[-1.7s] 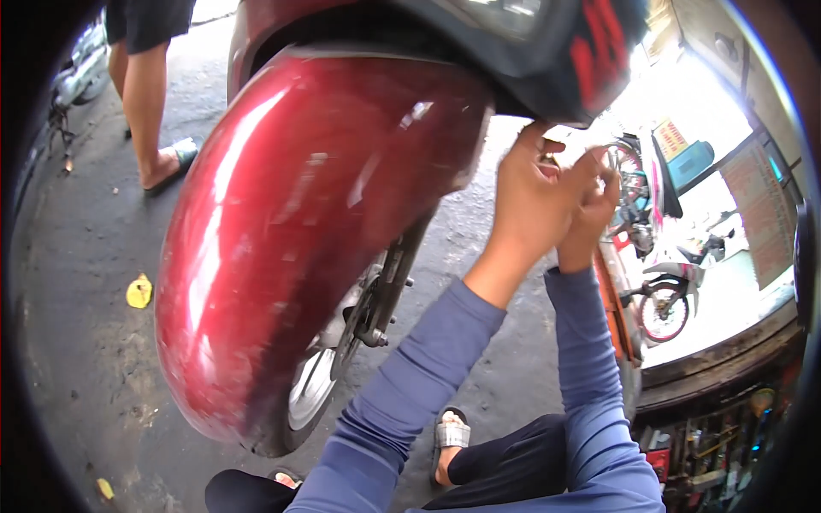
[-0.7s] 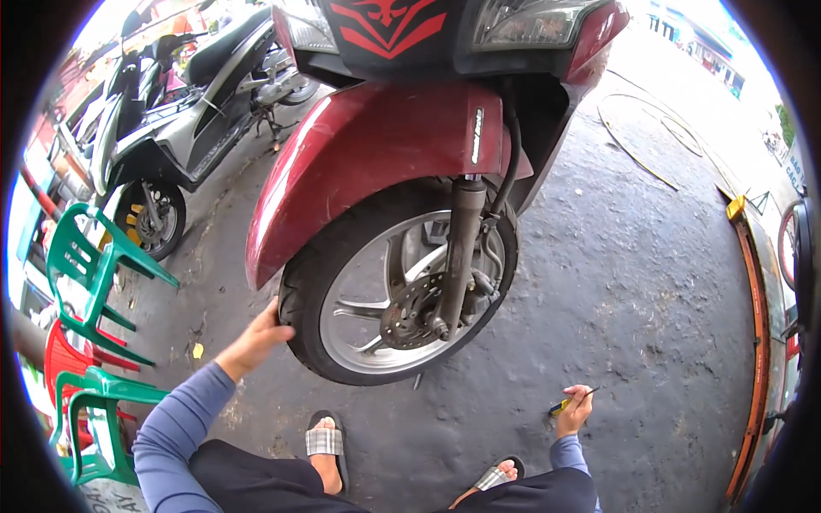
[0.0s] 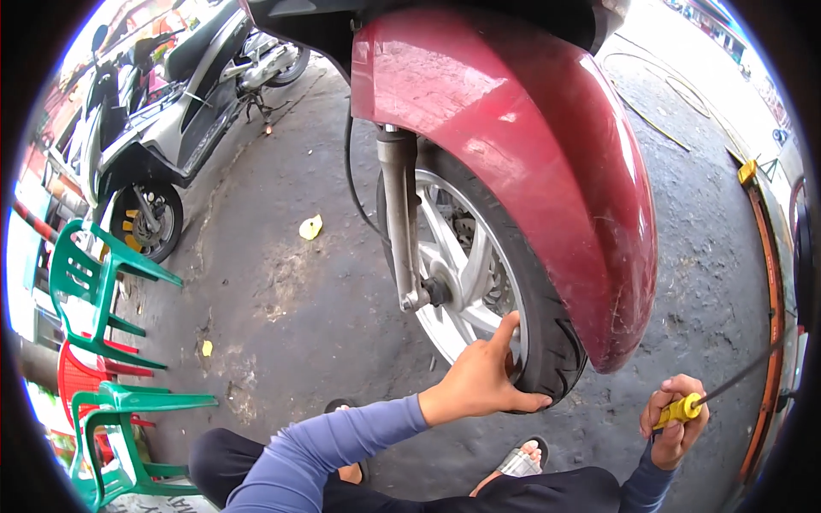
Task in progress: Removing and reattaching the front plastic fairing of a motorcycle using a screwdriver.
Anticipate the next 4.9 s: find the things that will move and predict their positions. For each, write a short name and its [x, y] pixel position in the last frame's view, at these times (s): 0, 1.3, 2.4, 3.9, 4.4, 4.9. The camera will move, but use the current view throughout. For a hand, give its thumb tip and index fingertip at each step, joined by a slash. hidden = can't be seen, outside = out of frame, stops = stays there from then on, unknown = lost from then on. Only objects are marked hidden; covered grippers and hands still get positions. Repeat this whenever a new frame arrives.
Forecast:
yellow and blue screwdriver: [699, 400] [364, 161] [355, 162] [334, 176] [299, 175] [274, 182]
left hand: [543, 397]/[517, 319] [270, 32]/[304, 29] [258, 55]/[281, 38] [258, 45]/[287, 31] [252, 34]/[279, 30] [256, 40]/[275, 39]
right hand: [672, 423]/[668, 381] [399, 232]/[419, 181] [387, 245]/[390, 185] [370, 251]/[367, 176] [337, 271]/[318, 185] [288, 254]/[277, 185]

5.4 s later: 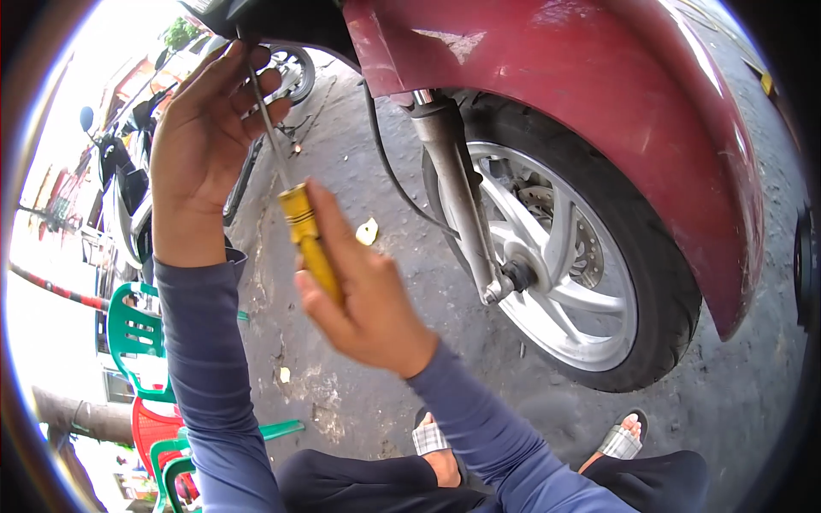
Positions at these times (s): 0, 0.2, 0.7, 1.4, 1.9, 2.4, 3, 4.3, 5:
yellow and blue screwdriver: [294, 199] [331, 180] [413, 232] [455, 381] [469, 384] stops
scooter front wheel with red fender: [559, 244] [559, 244] [559, 244] [559, 244] [559, 244] [571, 239] [601, 234] [601, 249] [601, 249]
small dark screw fastener: hidden hidden hidden hidden hidden hidden hidden [754, 401] [771, 403]
left hand: [228, 59]/[252, 46] [233, 53]/[260, 38] [260, 23]/outside outside outside [414, 217]/[439, 212] [491, 371]/[488, 363] [745, 403]/[753, 392] [759, 404]/[769, 396]
right hand: [308, 278]/[317, 180] [344, 251]/[348, 159] [390, 274]/[424, 212] [518, 435]/[521, 408] [666, 405]/[670, 383] [746, 263]/[716, 242] [651, 395]/[660, 360] [746, 412]/[762, 405] unknown

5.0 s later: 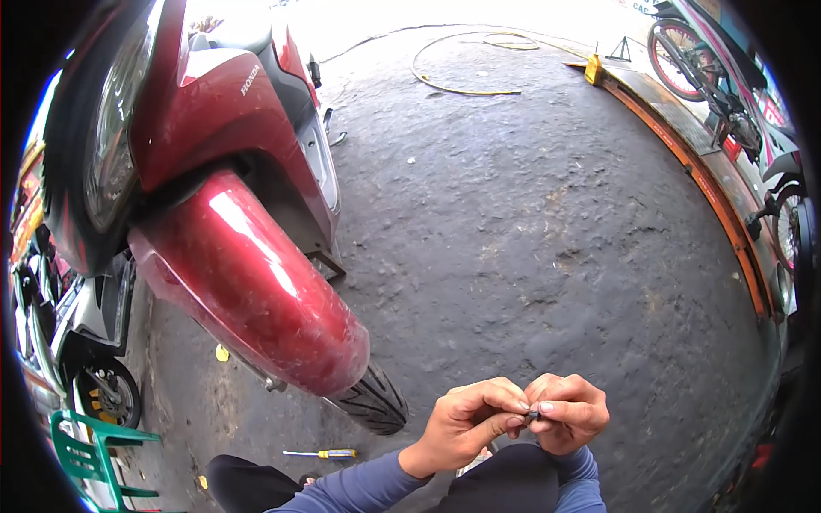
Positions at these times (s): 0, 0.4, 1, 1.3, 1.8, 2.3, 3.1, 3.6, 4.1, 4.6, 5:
small dark screw fastener: [532, 414] [513, 407] [515, 392] [527, 410] [531, 397] [542, 406] [384, 208] hidden hidden hidden hidden
left hand: [517, 418]/[523, 409] [499, 413]/[504, 402] [505, 395]/[505, 385] [520, 407]/[518, 399] [519, 402]/[520, 392] [535, 409]/[537, 400] [463, 426]/[470, 409] [133, 360]/[150, 333] [120, 262]/[126, 246] [113, 254]/[118, 243] [109, 254]/[118, 241]
right hand: [531, 424]/[544, 406] [513, 418]/[526, 403] [510, 402]/[525, 389] [521, 422]/[536, 409] [540, 407]/[544, 389] [540, 422]/[546, 402] [388, 212]/[389, 208] [372, 181]/[364, 187] [178, 195]/[169, 197] [176, 200]/[176, 187] [173, 204]/[174, 188]

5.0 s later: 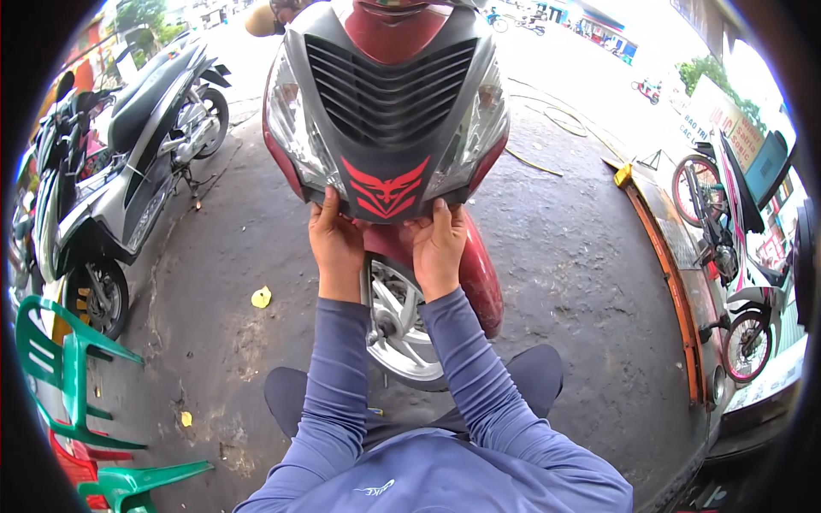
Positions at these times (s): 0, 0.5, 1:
left hand: [329, 187]/[334, 179] [334, 194]/[357, 182] [334, 232]/[373, 221]
right hand: [445, 200]/[445, 189] [439, 215]/[434, 224] [359, 35]/[394, 23]

